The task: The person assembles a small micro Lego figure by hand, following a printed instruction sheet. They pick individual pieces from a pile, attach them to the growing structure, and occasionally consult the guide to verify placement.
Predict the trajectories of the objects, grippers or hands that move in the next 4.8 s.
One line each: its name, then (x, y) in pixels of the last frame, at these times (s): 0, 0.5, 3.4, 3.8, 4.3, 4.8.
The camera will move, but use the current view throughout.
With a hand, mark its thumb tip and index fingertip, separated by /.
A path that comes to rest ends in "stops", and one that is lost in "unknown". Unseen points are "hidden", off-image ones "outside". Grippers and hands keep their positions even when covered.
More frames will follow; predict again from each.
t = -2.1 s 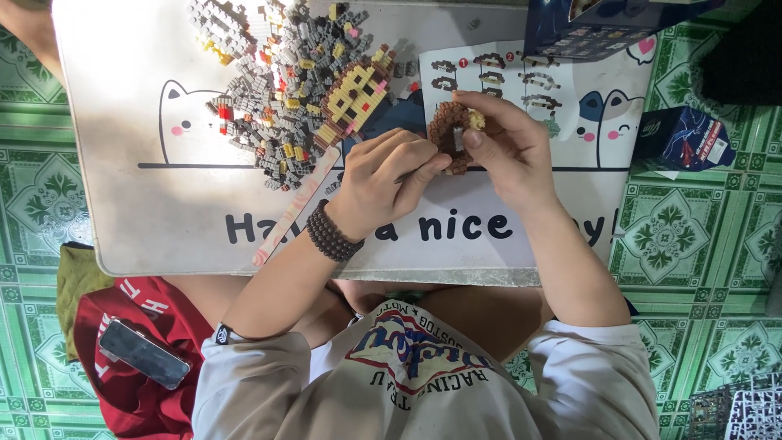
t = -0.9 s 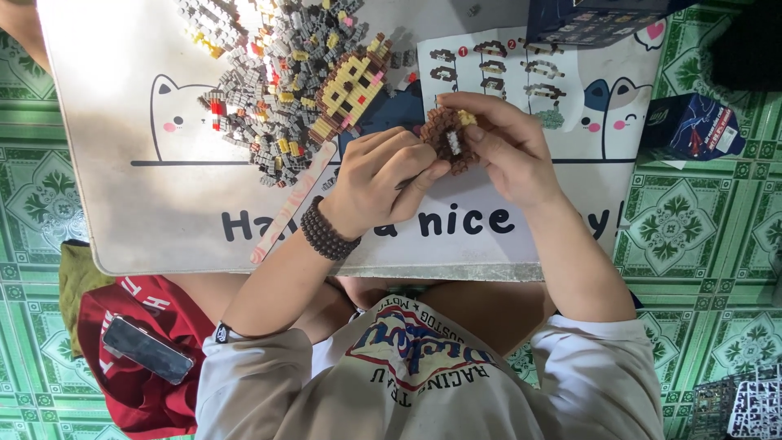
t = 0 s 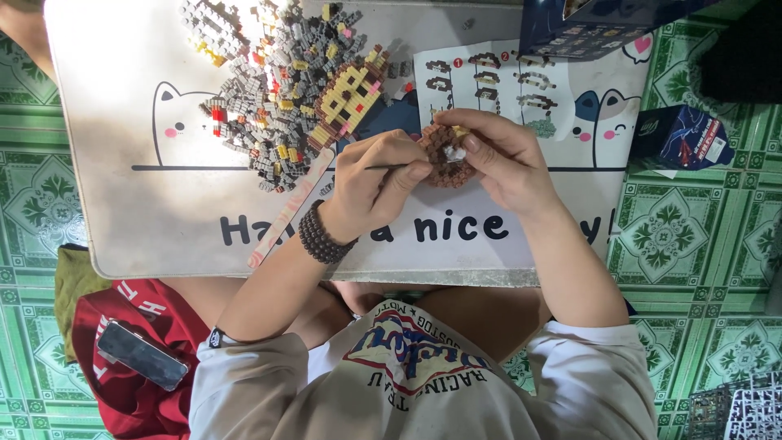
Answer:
brown micro-brick figure: (446, 149) (446, 144) (458, 140) (454, 126) (453, 121) (459, 117)
left hand: (426, 156)/(433, 165) (430, 152)/(431, 160) (344, 296)/(339, 302) (342, 288)/(337, 288) (342, 280)/(339, 278) (341, 301)/(327, 295)
right hand: (474, 141)/(450, 120) (469, 140)/(447, 112) (474, 116)/(455, 107) (469, 129)/(452, 92) (469, 125)/(454, 85) (480, 119)/(460, 79)

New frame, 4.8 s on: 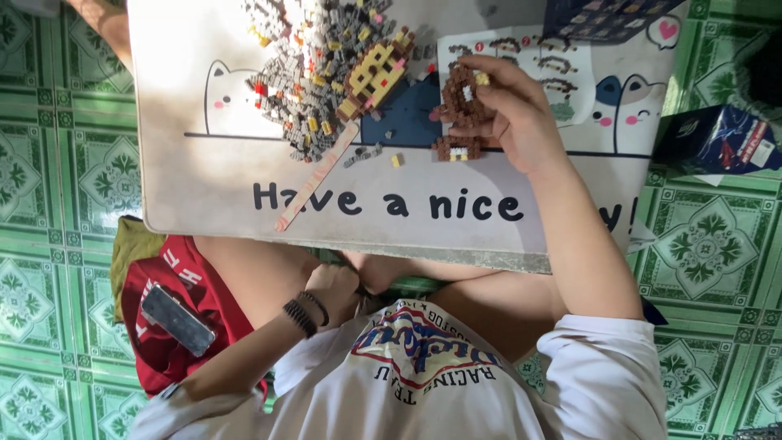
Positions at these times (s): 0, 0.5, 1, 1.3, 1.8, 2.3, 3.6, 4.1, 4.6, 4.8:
brown micro-brick figure: (463, 97) (502, 60) (495, 55) (491, 59) (494, 59) (501, 55) (478, 67) (470, 65) (466, 67) (461, 68)
thin dark prying tool: hidden (466, 104) (455, 109) (454, 121) (450, 118) hidden hidden hidden hidden hidden
left hand: (353, 294)/(340, 287) (477, 95)/(493, 72) (473, 83)/(496, 71) (472, 88)/(491, 75) (473, 86)/(490, 51) (435, 80)/(454, 41) (448, 80)/(450, 76) (452, 83)/(451, 80) (448, 83)/(448, 83) (441, 85)/(443, 84)
right hand: (483, 98)/(465, 61) (514, 68)/(539, 6) (502, 86)/(528, 25) (510, 87)/(528, 31) (507, 88)/(523, 33) (510, 82)/(535, 23) (493, 90)/(507, 50) (487, 98)/(501, 42) (477, 103)/(492, 47) (475, 110)/(487, 56)

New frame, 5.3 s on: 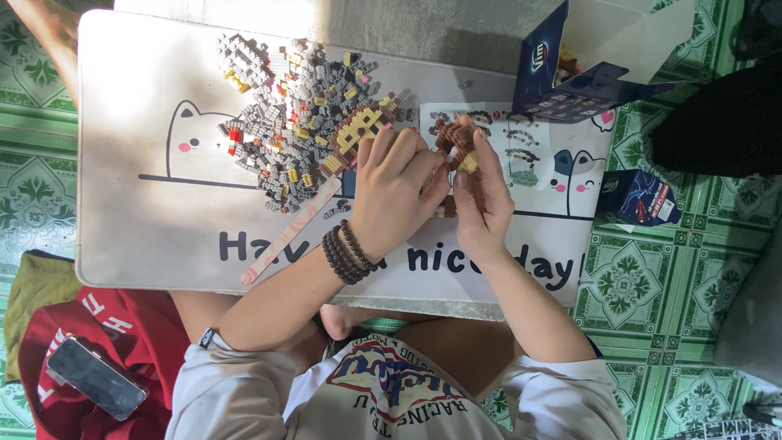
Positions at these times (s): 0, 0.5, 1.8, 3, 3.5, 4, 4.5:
left hand: (441, 161)/(440, 162) (439, 170)/(434, 165) (449, 165)/(444, 164) (442, 160)/(434, 164) (438, 156)/(449, 142) (436, 160)/(450, 141) (449, 159)/(451, 157)
right hand: (459, 178)/(477, 135) (452, 176)/(466, 135) (469, 173)/(490, 127) (463, 178)/(480, 136) (477, 172)/(498, 125) (484, 162)/(495, 125) (476, 173)/(481, 140)

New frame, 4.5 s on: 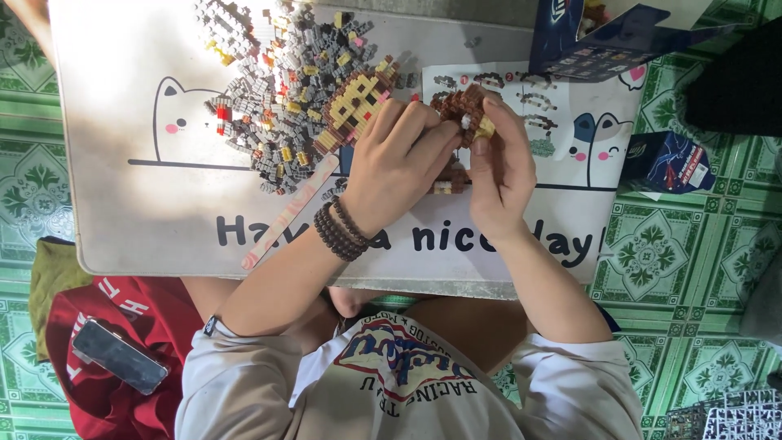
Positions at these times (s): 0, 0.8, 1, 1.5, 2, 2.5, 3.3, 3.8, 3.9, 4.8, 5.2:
left hand: (452, 129)/(455, 125) (450, 137)/(451, 124) (450, 140)/(451, 129) (448, 132)/(451, 115) (447, 134)/(444, 122) (443, 130)/(441, 118) (443, 135)/(444, 124) (450, 136)/(447, 122) (447, 134)/(442, 119) (456, 139)/(469, 123) (451, 145)/(470, 132)
right hand: (485, 142)/(490, 104) (486, 134)/(499, 92) (492, 130)/(505, 86) (491, 128)/(504, 81) (463, 142)/(476, 102) (459, 139)/(467, 107) (459, 143)/(468, 109) (470, 142)/(497, 104) (474, 137)/(511, 103) (488, 124)/(487, 101) (485, 132)/(490, 105)

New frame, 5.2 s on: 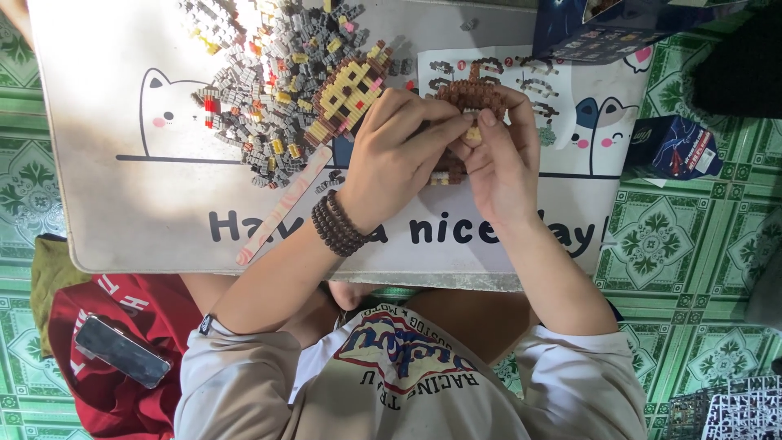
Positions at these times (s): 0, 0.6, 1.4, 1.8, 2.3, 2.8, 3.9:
brown micro-brick figure: (472, 105) (472, 104) (468, 112) (469, 111) (465, 113) (467, 112) (462, 120)
tiny white brick: hidden (463, 123) (458, 122) (457, 123) (456, 123) (456, 123) (451, 132)
left hand: (449, 135)/(468, 120) (455, 126)/(458, 114) (450, 129)/(453, 119) (448, 131)/(451, 119) (447, 132)/(450, 125) (447, 132)/(450, 122) (440, 145)/(442, 140)
right hand: (485, 119)/(490, 90) (488, 118)/(493, 89) (483, 128)/(484, 98) (480, 129)/(487, 97) (478, 131)/(479, 94) (480, 130)/(478, 93) (468, 142)/(470, 101)

